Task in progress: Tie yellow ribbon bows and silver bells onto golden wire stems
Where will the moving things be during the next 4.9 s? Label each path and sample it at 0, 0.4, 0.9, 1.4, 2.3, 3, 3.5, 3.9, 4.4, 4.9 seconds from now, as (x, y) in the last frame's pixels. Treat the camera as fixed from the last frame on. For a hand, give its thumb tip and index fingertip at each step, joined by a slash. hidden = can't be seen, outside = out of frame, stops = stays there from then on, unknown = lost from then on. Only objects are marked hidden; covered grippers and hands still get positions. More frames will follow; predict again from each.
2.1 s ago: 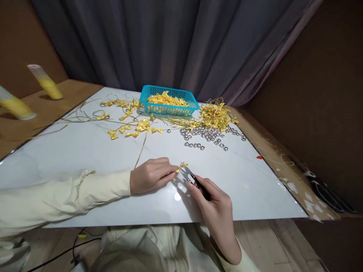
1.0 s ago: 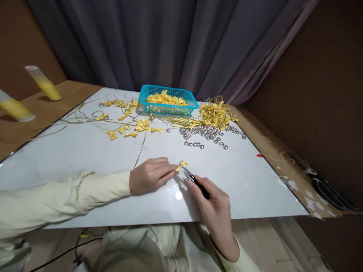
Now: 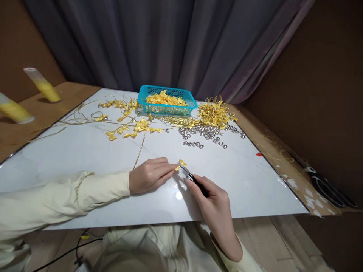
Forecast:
black thread snips: (194, 181) (200, 177) (197, 182) (195, 180) (201, 174) (227, 164) stops
left hand: (174, 171)/(181, 168) (174, 171)/(179, 168) (174, 170)/(180, 168) (174, 171)/(180, 169) (174, 171)/(180, 168) (178, 159)/(177, 165) (182, 162)/(178, 170) stops
right hand: (190, 180)/(187, 180) (195, 178)/(192, 179) (192, 181)/(189, 184) (191, 180)/(188, 182) (197, 175)/(193, 177) (242, 157)/(239, 154) (193, 173)/(189, 170) (191, 171)/(184, 176) (191, 174)/(184, 184) (190, 174)/(186, 186)

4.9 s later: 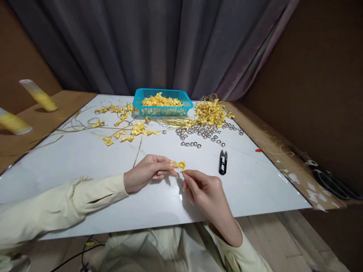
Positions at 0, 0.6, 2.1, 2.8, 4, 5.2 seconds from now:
yellow ribbon bow: (179, 165) (179, 164) (181, 171) (169, 158) (172, 156) (173, 159)
needle with thin yellow thread: (181, 172) (180, 170) (178, 168) hidden (171, 138) (207, 99)
left hand: (178, 165)/(175, 174) (178, 165)/(173, 174) (173, 175)/(182, 173) (173, 154)/(177, 161) (173, 154)/(175, 161) (174, 156)/(173, 166)
right hand: (187, 175)/(183, 188) (188, 176)/(179, 177) (184, 176)/(183, 179) (171, 165)/(174, 167) (172, 139)/(175, 139) (216, 93)/(213, 96)

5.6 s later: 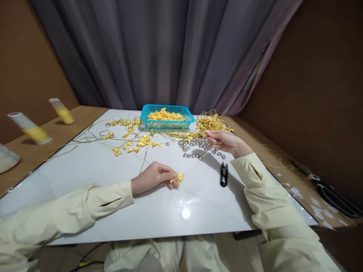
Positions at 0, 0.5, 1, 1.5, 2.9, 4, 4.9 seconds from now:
yellow ribbon bow: (179, 178) (179, 179) (179, 178) (178, 178) (179, 178) (178, 163) (178, 167)
small silver bell: (189, 156) (189, 156) hidden hidden (184, 160) (169, 178) (167, 179)
needle with thin yellow thread: (205, 133) (187, 151) (187, 150) (188, 148) (184, 158) (194, 182) (181, 173)
left hand: (180, 176)/(179, 184) (180, 177)/(180, 183) (180, 176)/(180, 183) (180, 176)/(180, 183) (179, 176)/(179, 182) (176, 164)/(180, 168) (176, 166)/(173, 177)
right hand: (205, 133)/(207, 136) (193, 155)/(188, 153) (194, 153)/(187, 151) (194, 151)/(188, 151) (189, 164)/(188, 164) (198, 182)/(196, 188) (180, 174)/(181, 183)

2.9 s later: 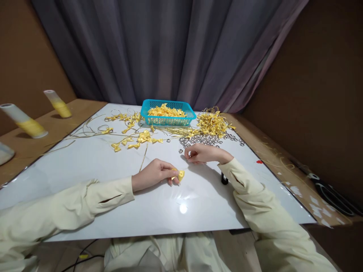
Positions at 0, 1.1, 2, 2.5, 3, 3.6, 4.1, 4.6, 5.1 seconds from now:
yellow ribbon bow: (180, 175) (179, 160) (179, 164) (180, 164) (178, 169) (180, 172) (179, 168) (181, 171) (184, 181)
small silver bell: (186, 157) (174, 178) (169, 176) (168, 177) (168, 180) hidden hidden hidden hidden
needle with thin yellow thread: (185, 155) (199, 181) (182, 171) (180, 170) (180, 174) hidden hidden hidden (178, 172)
left hand: (181, 173)/(180, 180) (177, 161)/(182, 165) (178, 163)/(175, 174) (178, 164)/(176, 175) (178, 168)/(176, 180) (171, 177)/(175, 186) (171, 173)/(177, 179) (173, 174)/(179, 179) (175, 181)/(184, 185)
right hand: (190, 161)/(189, 161) (203, 181)/(201, 187) (181, 171)/(182, 181) (181, 172)/(182, 180) (181, 175)/(184, 184) (180, 177)/(181, 187) (182, 176)/(181, 183) (179, 171)/(188, 169) (178, 171)/(184, 183)

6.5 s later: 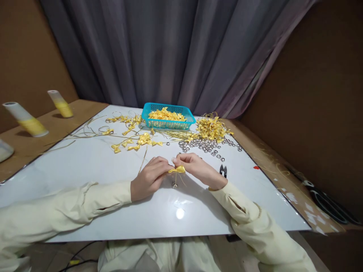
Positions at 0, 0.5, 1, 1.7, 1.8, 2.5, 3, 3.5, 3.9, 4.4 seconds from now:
yellow ribbon bow: (178, 170) (179, 171) (178, 169) (185, 188) (184, 189) (180, 172) (179, 176) stops
small silver bell: (175, 186) (175, 186) (175, 187) (184, 194) (184, 194) (181, 177) (180, 183) (180, 185) (179, 183) (177, 182)
needle with thin yellow thread: (174, 160) hidden hidden (201, 136) (206, 136) (186, 176) hidden hidden hidden hidden
left hand: (168, 171)/(176, 173) (169, 172)/(180, 175) (166, 171)/(178, 176) (172, 185)/(182, 193) (172, 185)/(182, 194) (178, 174)/(175, 185) (177, 180)/(176, 188) (175, 177)/(174, 187) (174, 175)/(173, 186) (175, 175)/(171, 187)
right hand: (171, 160)/(181, 170) (170, 162)/(183, 173) (169, 164)/(177, 171) (200, 134)/(211, 145) (204, 133)/(215, 143) (191, 177)/(188, 180) (182, 183)/(185, 196) (183, 182)/(179, 195) (184, 181)/(182, 189) (180, 189)/(176, 180)

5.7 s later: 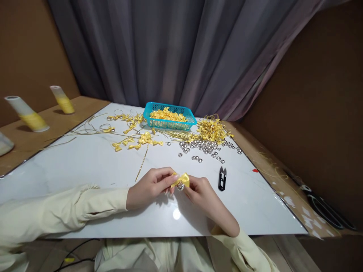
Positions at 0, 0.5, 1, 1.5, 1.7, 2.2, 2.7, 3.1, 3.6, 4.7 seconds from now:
yellow ribbon bow: (182, 181) (184, 182) (183, 182) (183, 183) (184, 184) (184, 181) (184, 184) (183, 183) (182, 184) (174, 169)
small silver bell: (180, 187) (182, 188) (184, 188) (182, 189) (180, 190) (180, 187) (180, 188) (180, 188) (178, 188) (180, 174)
needle with thin yellow thread: hidden (181, 173) (183, 180) (186, 190) (188, 195) (189, 188) (202, 176) hidden hidden hidden
left hand: (179, 177)/(174, 190) (181, 179)/(175, 192) (181, 182)/(174, 195) (179, 181)/(173, 194) (179, 182)/(175, 194) (181, 180)/(176, 192) (181, 179)/(175, 191) (182, 180)/(175, 192) (181, 180)/(174, 191) (181, 171)/(184, 178)
right hand: (182, 183)/(184, 194) (183, 179)/(176, 180) (181, 177)/(182, 182) (183, 185)/(188, 192) (182, 186)/(187, 196) (185, 181)/(188, 196) (201, 170)/(202, 184) (194, 192)/(182, 172) (183, 180)/(190, 187) (174, 180)/(177, 181)

